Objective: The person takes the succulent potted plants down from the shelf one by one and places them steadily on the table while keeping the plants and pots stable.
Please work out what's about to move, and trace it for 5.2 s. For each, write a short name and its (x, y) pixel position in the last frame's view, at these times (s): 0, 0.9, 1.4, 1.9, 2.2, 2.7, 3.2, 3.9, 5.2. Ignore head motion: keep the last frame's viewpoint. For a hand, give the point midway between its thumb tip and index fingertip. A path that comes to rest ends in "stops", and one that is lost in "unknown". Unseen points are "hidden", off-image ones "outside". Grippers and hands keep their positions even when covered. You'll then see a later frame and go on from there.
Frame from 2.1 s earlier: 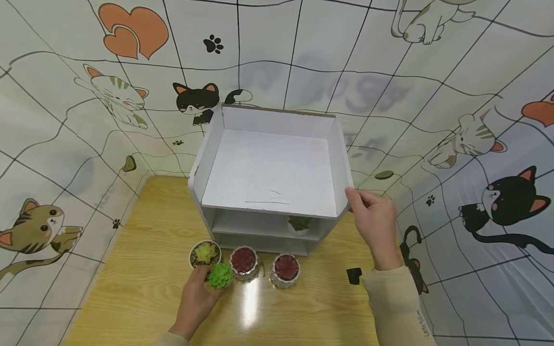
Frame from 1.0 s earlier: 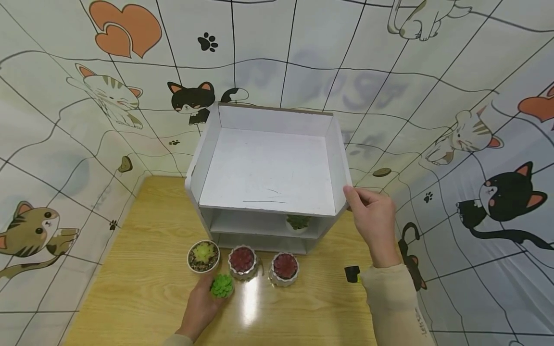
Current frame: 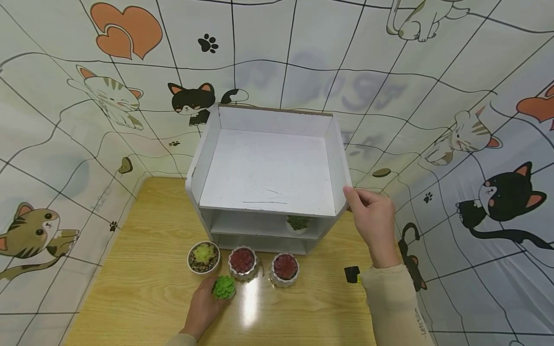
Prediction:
left hand: (228, 291) (216, 288) (212, 261) (202, 227) (199, 215) (193, 197) (193, 183) (197, 174) (197, 176)

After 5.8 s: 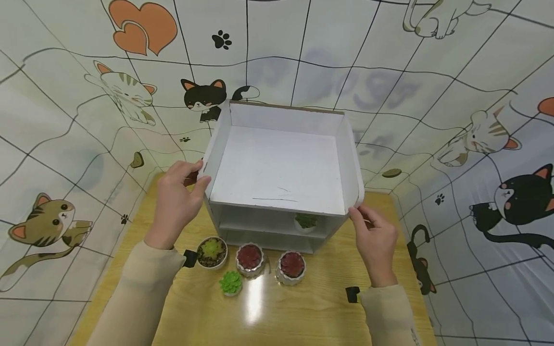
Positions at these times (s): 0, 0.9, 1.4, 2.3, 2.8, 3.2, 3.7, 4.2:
right hand: (356, 207) (347, 218) (335, 234) (314, 231) (311, 226) (308, 224) stops

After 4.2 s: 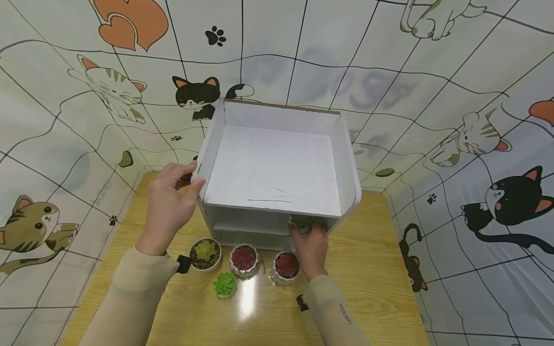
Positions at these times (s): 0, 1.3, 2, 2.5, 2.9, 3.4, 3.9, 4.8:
olive green potted succulent: (301, 224) (301, 227) (300, 229) (296, 234) (293, 237) (290, 242) (286, 249) (275, 262)
right hand: (303, 222) (303, 229) (301, 232) (297, 235) (293, 238) (290, 243) (287, 250) (276, 263)

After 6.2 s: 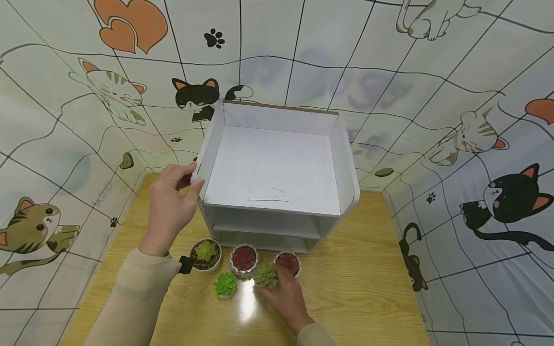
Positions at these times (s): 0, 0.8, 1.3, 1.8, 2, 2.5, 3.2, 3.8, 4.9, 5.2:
olive green potted succulent: (265, 275) (261, 281) (260, 283) stops
right hand: (266, 277) (264, 284) (263, 285) (262, 289) (263, 290) (263, 289) (263, 291) (263, 290) (265, 288) (270, 291)

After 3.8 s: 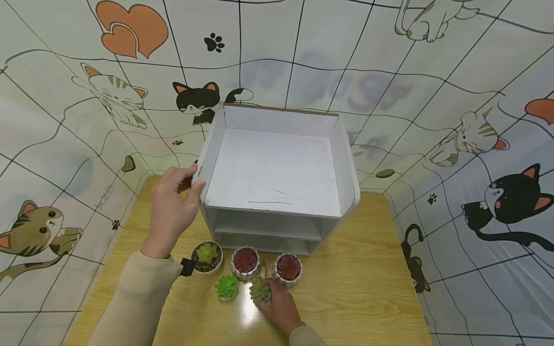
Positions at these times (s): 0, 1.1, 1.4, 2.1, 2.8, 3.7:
right hand: (264, 292) (266, 290) (271, 293) (276, 306) (281, 284) (310, 249)

